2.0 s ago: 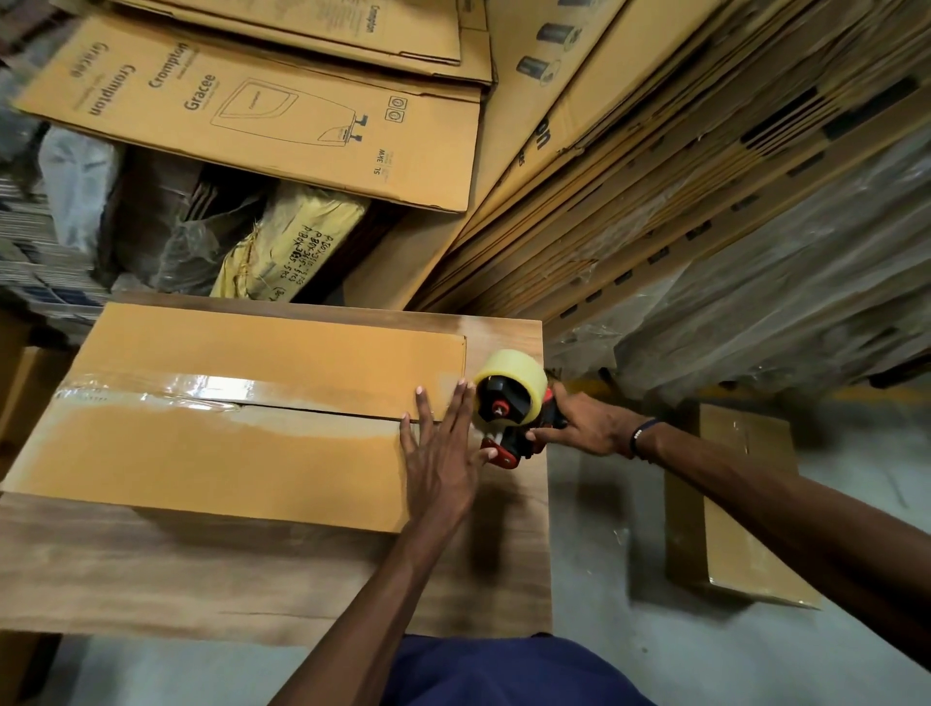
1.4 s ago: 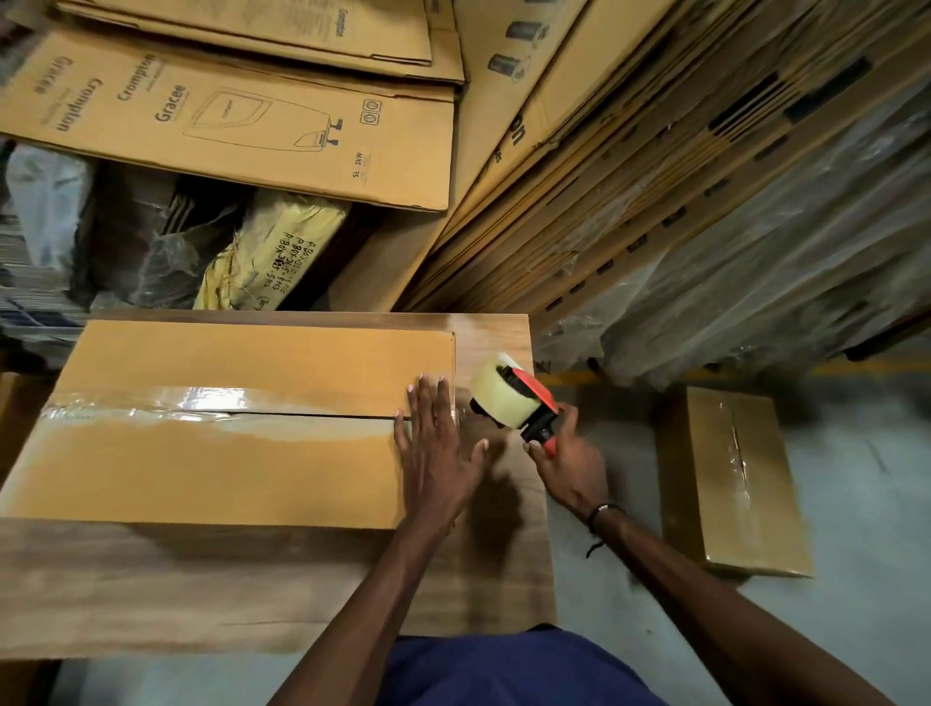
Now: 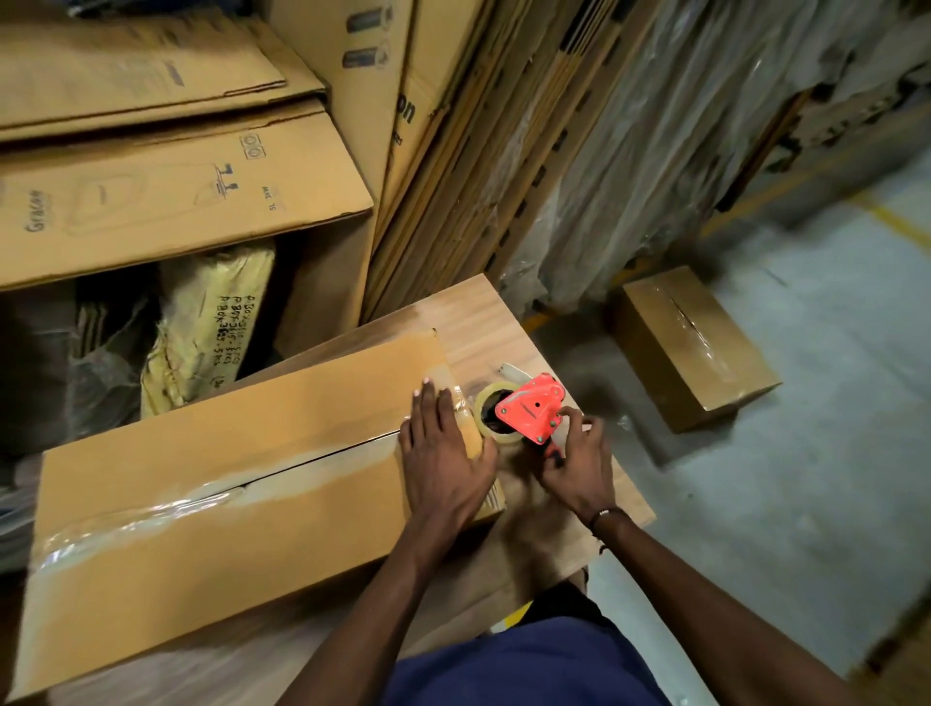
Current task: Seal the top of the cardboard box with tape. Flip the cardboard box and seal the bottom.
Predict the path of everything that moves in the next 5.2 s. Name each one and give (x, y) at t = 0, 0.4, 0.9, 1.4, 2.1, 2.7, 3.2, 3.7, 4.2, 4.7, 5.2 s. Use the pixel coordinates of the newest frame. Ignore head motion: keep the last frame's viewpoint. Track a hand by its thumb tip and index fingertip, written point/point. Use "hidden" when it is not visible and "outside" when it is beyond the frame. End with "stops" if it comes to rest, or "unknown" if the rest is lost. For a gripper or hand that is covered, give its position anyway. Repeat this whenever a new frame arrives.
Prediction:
long taped cardboard box: (259, 480) (262, 479) (261, 478) (264, 478) (256, 488) (270, 480) (275, 476) (279, 469) (308, 444) (304, 414) (293, 412)
left hand: (487, 436)/(443, 388) (448, 432)/(438, 391) (446, 426)/(437, 389) (449, 433)/(429, 386) (286, 503)/(263, 456) (157, 561)/(123, 514) (267, 612)/(212, 565) (246, 598)/(182, 567) (239, 524)/(204, 491) (269, 518)/(232, 475) (310, 475)/(298, 431)
right hand: (554, 461)/(561, 419) (457, 405)/(460, 385) (461, 350)/(442, 389) (438, 367)/(464, 346) (374, 451)/(359, 418) (328, 489)/(318, 455) (309, 435)/(314, 388) (325, 430)/(336, 377) (359, 479)/(383, 417) (352, 464)/(395, 414) (413, 433)/(442, 401)

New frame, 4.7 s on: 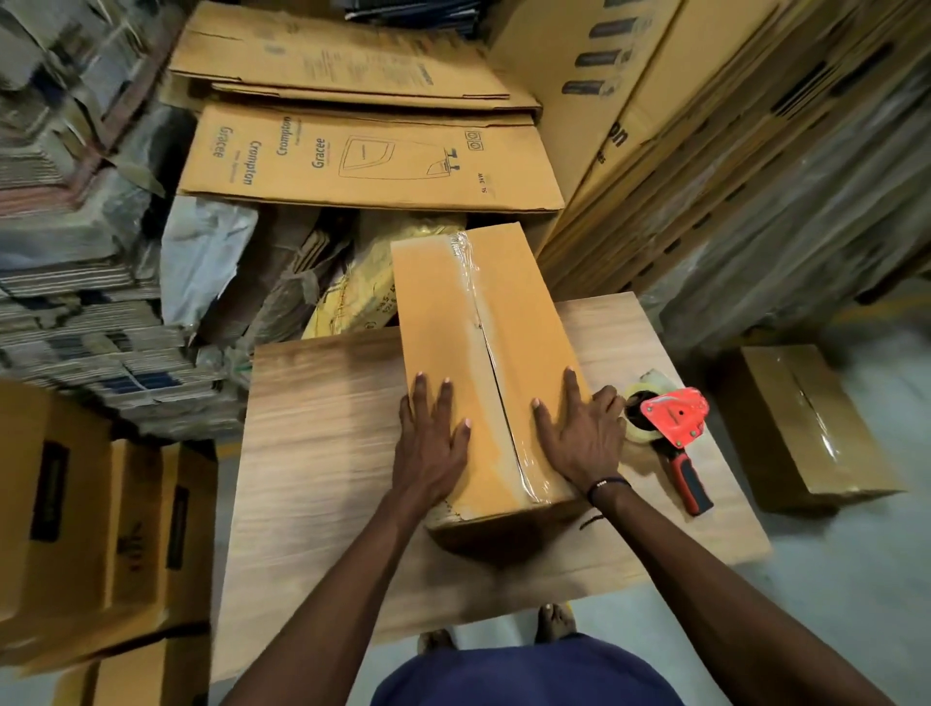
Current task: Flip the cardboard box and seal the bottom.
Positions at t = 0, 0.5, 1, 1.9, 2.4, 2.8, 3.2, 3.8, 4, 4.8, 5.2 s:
red tape dispenser with tape roll: (669, 422) (669, 422) (667, 419) (665, 329) (618, 299) (533, 348) (479, 410) (538, 449) (544, 445) (532, 458) (530, 468)
left hand: (467, 422)/(444, 380) (522, 393)/(516, 357) (650, 382)/(647, 368) (614, 372)/(617, 371) (580, 368)/(598, 350) (489, 417)/(508, 396) (415, 492)/(426, 473) (385, 495)/(392, 505) (394, 490)/(402, 498) (405, 497)/(407, 508) (388, 495)/(400, 505)
right hand: (540, 401)/(577, 374) (602, 389)/(625, 373) (663, 460)/(689, 456) (712, 325)/(685, 372) (667, 297)/(645, 339) (582, 338)/(570, 385) (521, 403)/(528, 451) (574, 445)/(589, 488) (578, 449)/(595, 484) (566, 447)/(592, 490) (562, 443)/(601, 494)

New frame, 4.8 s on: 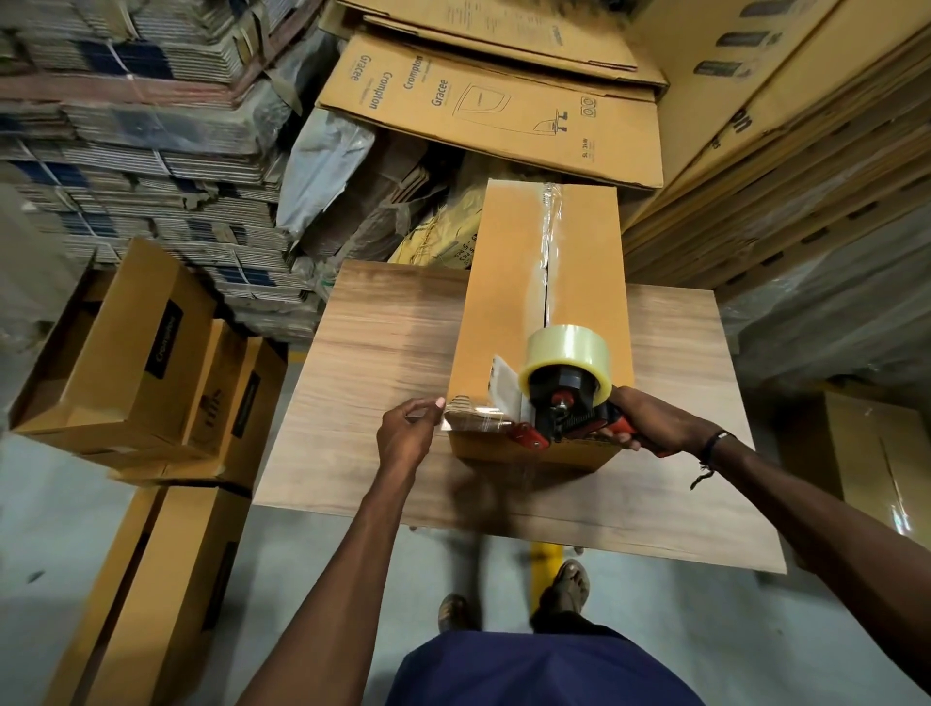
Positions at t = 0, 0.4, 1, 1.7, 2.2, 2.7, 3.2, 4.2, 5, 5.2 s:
red tape dispenser with tape roll: (561, 390) (558, 398) (584, 404) (625, 404) (703, 405) (713, 402) (705, 414) (711, 384) (695, 413) (699, 418)
left hand: (440, 397)/(440, 406) (426, 390)/(435, 402) (468, 397)/(448, 396) (558, 414)/(525, 380) (569, 408)/(525, 378) (626, 424)/(599, 371) (640, 392)/(613, 377) (686, 380)/(657, 379) (648, 397)/(635, 377) (640, 396)/(636, 375)
right hand: (595, 381)/(610, 431) (593, 378)/(617, 433) (626, 406)/(628, 417) (670, 379)/(673, 427) (748, 382)/(758, 442) (754, 382)/(765, 444) (748, 383)/(763, 440) (765, 378)/(757, 419) (718, 457)/(712, 467) (716, 463)/(711, 476)

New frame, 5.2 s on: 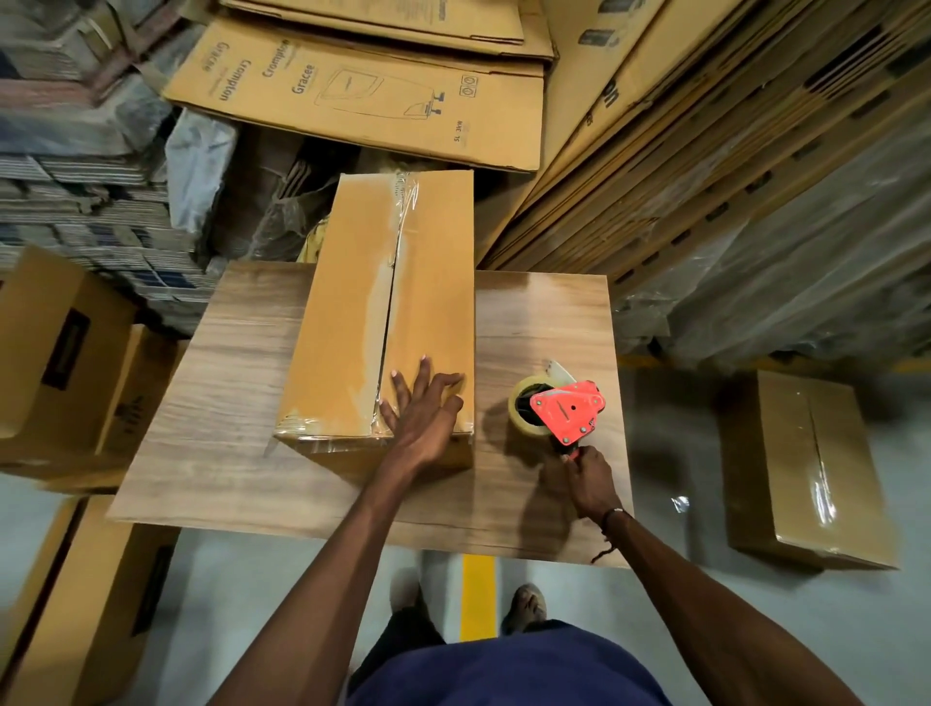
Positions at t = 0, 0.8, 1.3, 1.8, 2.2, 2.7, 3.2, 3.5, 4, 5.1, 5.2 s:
long taped cardboard box: (390, 297) (374, 302) (372, 304) (367, 305) (368, 296) (372, 295) (368, 295) (368, 295) (368, 293) (377, 291) (378, 291)
red tape dispenser with tape roll: (560, 412) (536, 428) stops
left hand: (455, 398)/(462, 374) (368, 412)/(377, 409) (372, 450)/(377, 423) (370, 437)/(380, 410) (299, 435)/(310, 400) (294, 435)/(313, 404) (256, 436)/(301, 406) (274, 431)/(304, 404) (272, 426)/(297, 415) (365, 406)/(300, 393) (351, 405)/(305, 399)
right hand: (571, 458)/(573, 471) (409, 411)/(407, 408) (388, 437)/(394, 417) (385, 441)/(386, 411) (439, 428)/(433, 390) (463, 429)/(438, 396) (493, 422)/(449, 399) (479, 426)/(444, 401) (477, 420)/(452, 401) (393, 401)/(473, 374) (405, 402)/(473, 374)

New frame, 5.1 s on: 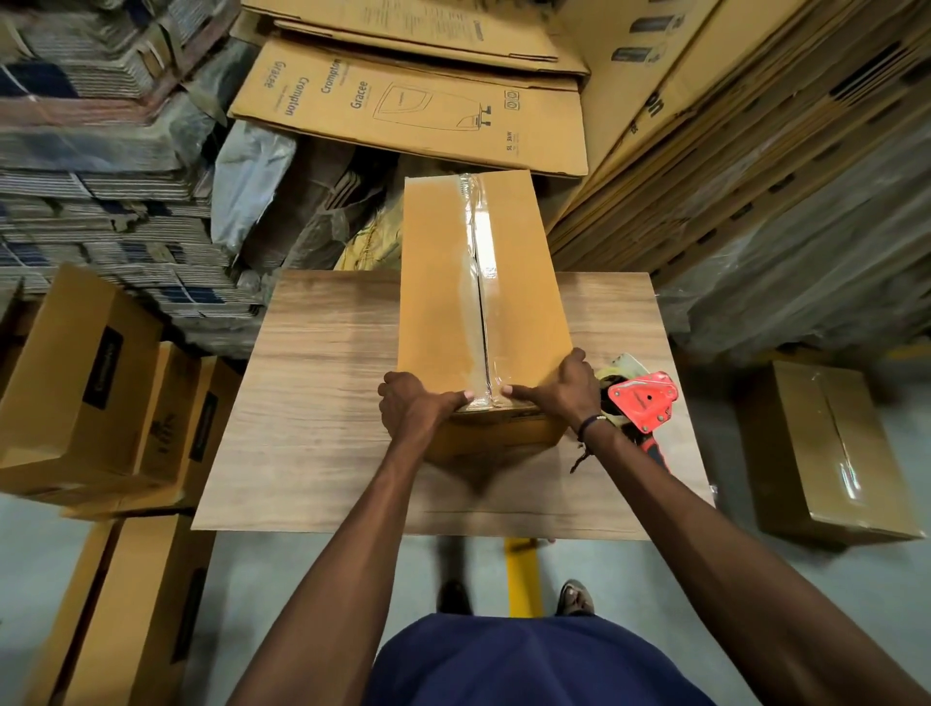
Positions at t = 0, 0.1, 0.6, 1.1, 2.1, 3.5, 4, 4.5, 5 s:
left hand: (475, 395)/(402, 388) (459, 396)/(406, 394) (467, 400)/(399, 387) (441, 389)/(419, 398) (461, 403)/(403, 394) (480, 391)/(392, 351) (479, 398)/(399, 354) (492, 372)/(398, 351) (461, 303)/(396, 291)
right hand: (502, 389)/(567, 363) (512, 390)/(566, 363) (519, 392)/(571, 359) (538, 388)/(570, 358) (509, 394)/(569, 360) (513, 389)/(562, 343) (491, 379)/(570, 350) (489, 368)/(571, 346) (521, 308)/(560, 300)

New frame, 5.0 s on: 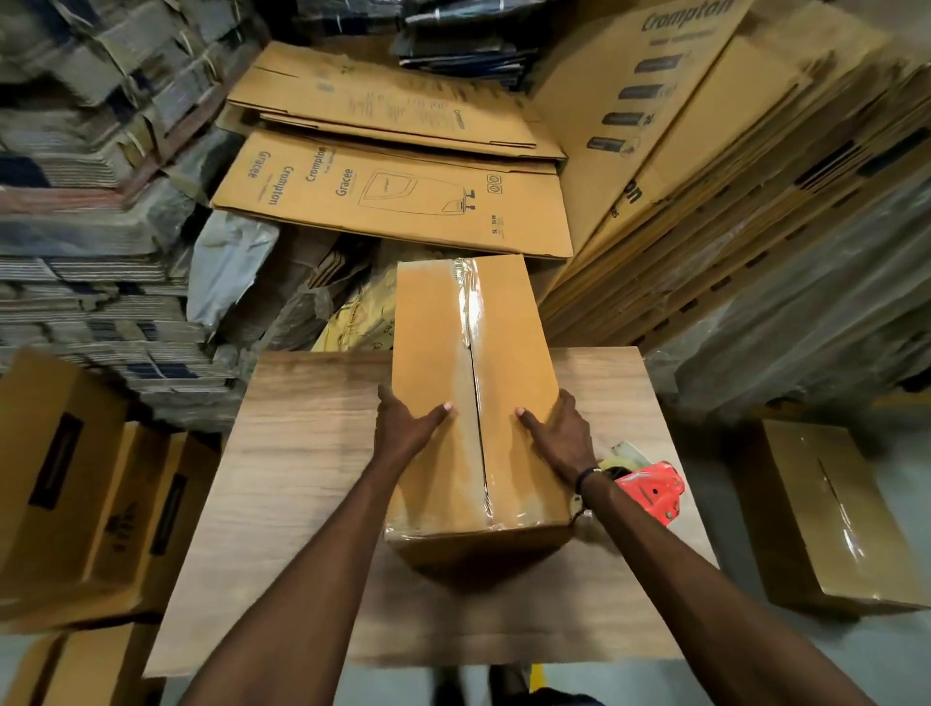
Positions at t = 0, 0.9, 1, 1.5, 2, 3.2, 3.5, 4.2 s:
long taped cardboard box: (474, 381) (405, 410) (383, 418) (381, 426) (373, 416) (391, 414) (404, 424) (417, 419)
left hand: (455, 405)/(385, 388) (358, 438)/(327, 410) (344, 453)/(315, 427) (329, 401)/(331, 362) (314, 429)/(311, 390) (314, 428)/(302, 379) (320, 488)/(304, 432) (362, 518)/(334, 467)
right hand: (519, 408)/(557, 393) (452, 387)/(473, 366) (442, 390)/(461, 370) (313, 507)/(373, 435) (388, 519)/(388, 432) (438, 451)/(469, 419) (481, 423)/(512, 400) (479, 476)/(510, 445)

